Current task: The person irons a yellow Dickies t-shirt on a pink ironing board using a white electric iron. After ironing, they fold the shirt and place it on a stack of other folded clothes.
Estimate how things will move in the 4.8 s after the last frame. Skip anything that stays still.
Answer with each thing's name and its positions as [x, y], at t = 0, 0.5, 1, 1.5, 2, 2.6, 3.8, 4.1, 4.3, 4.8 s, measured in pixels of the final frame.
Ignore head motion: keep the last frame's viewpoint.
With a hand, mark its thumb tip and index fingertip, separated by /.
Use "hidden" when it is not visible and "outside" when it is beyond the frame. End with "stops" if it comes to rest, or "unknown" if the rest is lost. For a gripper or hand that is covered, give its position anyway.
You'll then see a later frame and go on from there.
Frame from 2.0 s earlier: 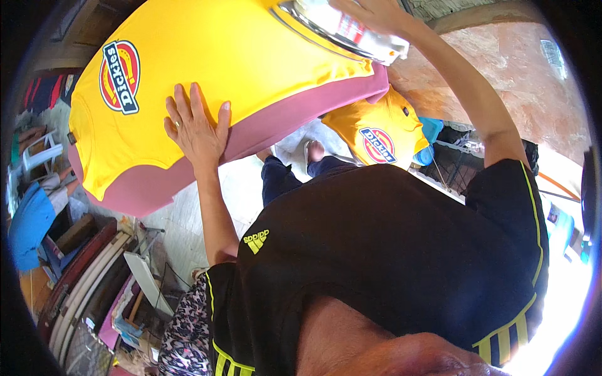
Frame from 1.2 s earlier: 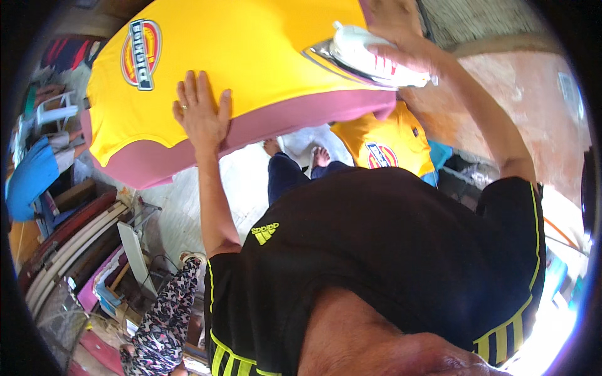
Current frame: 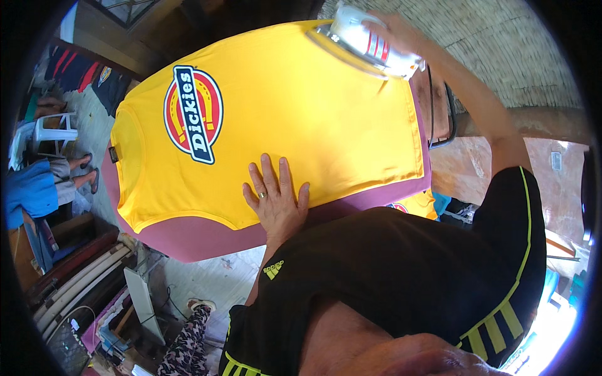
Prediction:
white electric iron: [367, 43] [372, 119] [407, 58] [391, 129] [394, 79] [388, 150] [301, 204] [280, 228] [250, 230] [156, 225]
yellow Dickies sleeveless shirt: [268, 122] [268, 122] [268, 122] [268, 122] [268, 122] [268, 122] [268, 122] [278, 99] [278, 99] [300, 104]
left hand: [303, 186]/[282, 161] [295, 183]/[273, 159] [295, 184]/[272, 159] [292, 181]/[269, 156] [294, 180]/[270, 156] [292, 177]/[270, 155] [140, 218]/[130, 223] [131, 193]/[128, 197] [128, 200]/[127, 199] [131, 209]/[135, 212]
right hand: [365, 25]/[364, 14] [369, 114]/[365, 102] [396, 8]/[391, 6] [387, 114]/[386, 98] [390, 47]/[392, 35] [384, 144]/[379, 123] [281, 202]/[292, 183] [265, 221]/[272, 201] [236, 224]/[245, 207] [142, 226]/[154, 205]

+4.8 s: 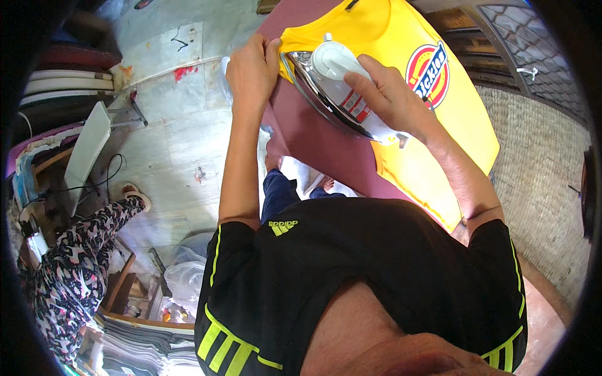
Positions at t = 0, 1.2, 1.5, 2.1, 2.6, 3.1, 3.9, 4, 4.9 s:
white electric iron: [342, 90] [371, 121] [354, 95] [418, 179] [453, 151] [434, 208] [473, 206] [473, 204] [481, 206]
yellow Dickies sleeveless shirt: [428, 127] [418, 127] [419, 117] [369, 110] [369, 110] [369, 110] [369, 110] [369, 110] [370, 126]
left hand: [278, 40]/[264, 46] [289, 37]/[271, 42] [282, 31]/[268, 36] [363, 97]/[351, 61] [387, 152]/[393, 124] [386, 151]/[391, 120] [442, 163]/[450, 157] [453, 173]/[460, 169] [484, 180]/[491, 178]
right hand: [346, 76]/[351, 75] [387, 113]/[386, 112] [361, 79]/[363, 82] [442, 178]/[432, 182] [477, 132]/[470, 132] [447, 216]/[449, 205] [488, 198]/[491, 194] [488, 197]/[491, 192] [462, 176]/[462, 167]

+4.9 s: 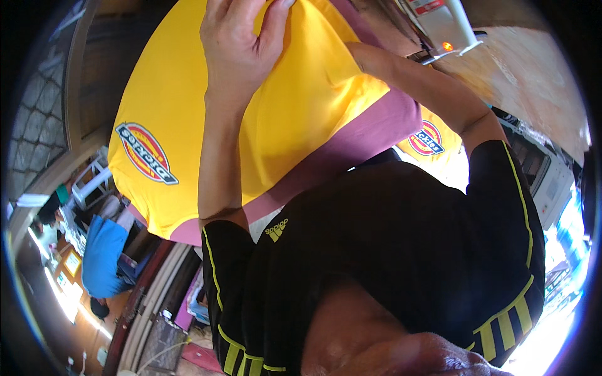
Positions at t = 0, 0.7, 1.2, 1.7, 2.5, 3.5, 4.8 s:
yellow Dickies sleeveless shirt: [249, 118] [254, 107] [227, 93] [223, 104] [250, 153] [252, 125] [264, 131]
left hand: [284, 23]/outside [231, 165]/[212, 158] [181, 224]/[172, 213] [172, 231]/[167, 226] [220, 250]/[213, 248] [151, 129]/[147, 133] [262, 51]/[247, 32]
right hand: [297, 50]/[287, 37] [395, 82]/[379, 61] [409, 100]/[389, 84] [421, 110]/[409, 100] [417, 172]/[413, 159] outside outside

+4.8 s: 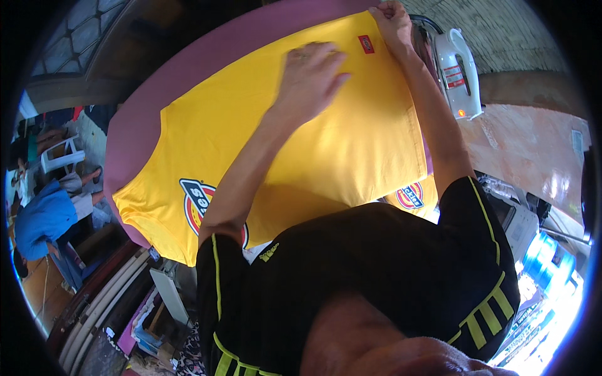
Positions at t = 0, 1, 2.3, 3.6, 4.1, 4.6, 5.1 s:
white electric iron: [454, 75] [454, 75] [399, 56] [378, 54] [263, 61] [230, 75] [351, 30]
yellow Dickies sleeveless shirt: [292, 150] [305, 154] [305, 154] [305, 154] [262, 165] [251, 168] [285, 140]
left hand: [338, 76]/[333, 54] [367, 52]/[369, 31] [340, 35]/[338, 14] [187, 94]/[177, 84] [170, 102]/[164, 104] [166, 104]/[161, 103] [157, 113]/[156, 110]
right hand: [376, 10]/[380, 8] [458, 60]/[464, 55] [393, 4]/[400, 1] [372, 24]/[375, 14] [237, 54]/[242, 36] [192, 78]/[203, 58] [352, 14]/[347, 3]

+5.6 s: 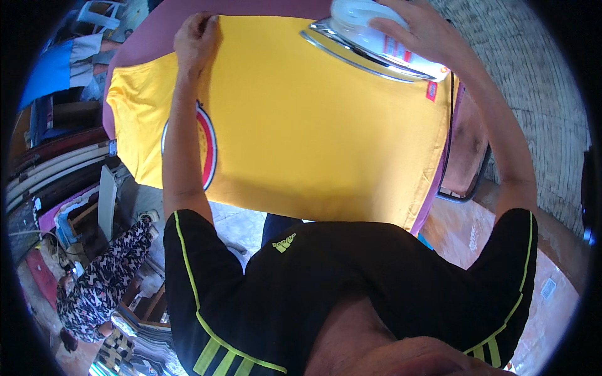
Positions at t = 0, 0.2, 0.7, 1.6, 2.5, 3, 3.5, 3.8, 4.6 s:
white electric iron: [378, 45] [305, 31] [289, 27] [150, 66] [125, 78] [128, 78] [201, 40] outside [231, 67]
yellow Dickies sleeveless shirt: [277, 118] [274, 126] [270, 112] [263, 116] [216, 117] [226, 114] [275, 108] [273, 120] [273, 120]
left hand: [216, 18]/[213, 16] [221, 17]/[216, 15] [138, 63]/[127, 70] [130, 69]/[132, 66] [118, 89]/[114, 88] [119, 91]/[114, 89] [123, 83]/[114, 81] [307, 94]/[286, 60] [253, 129]/[215, 109]
right hand: [378, 25]/[387, 18] [284, 5]/outside [284, 5]/outside [126, 62]/[145, 42] [99, 73]/[112, 55] [102, 73]/[115, 54] [169, 24]/[187, 8] outside [196, 47]/[217, 27]

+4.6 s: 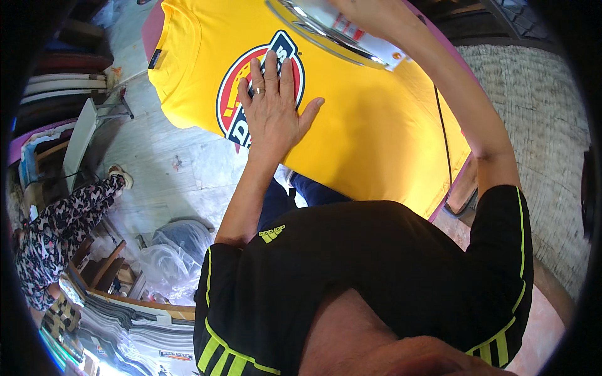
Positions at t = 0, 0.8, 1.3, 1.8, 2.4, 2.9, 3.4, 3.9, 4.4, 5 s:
white electric iron: [339, 32] [357, 33] [391, 35] outside outside [352, 30] [446, 103] [425, 109] [395, 135] [407, 71]
left hand: [320, 98]/[287, 62] [316, 97]/[289, 64] [246, 3]/outside [222, 2]/outside [180, 8]/outside [255, 15]/outside [418, 191]/[432, 169] [343, 169]/[346, 157] [325, 112]/[316, 75] [307, 44]/[314, 20]
right hand: outside [355, 11]/[366, 3] [398, 21]/[404, 15] outside outside outside [471, 22]/[466, 31] [439, 86]/[446, 80] [407, 110]/[417, 106] [427, 30]/[433, 37]

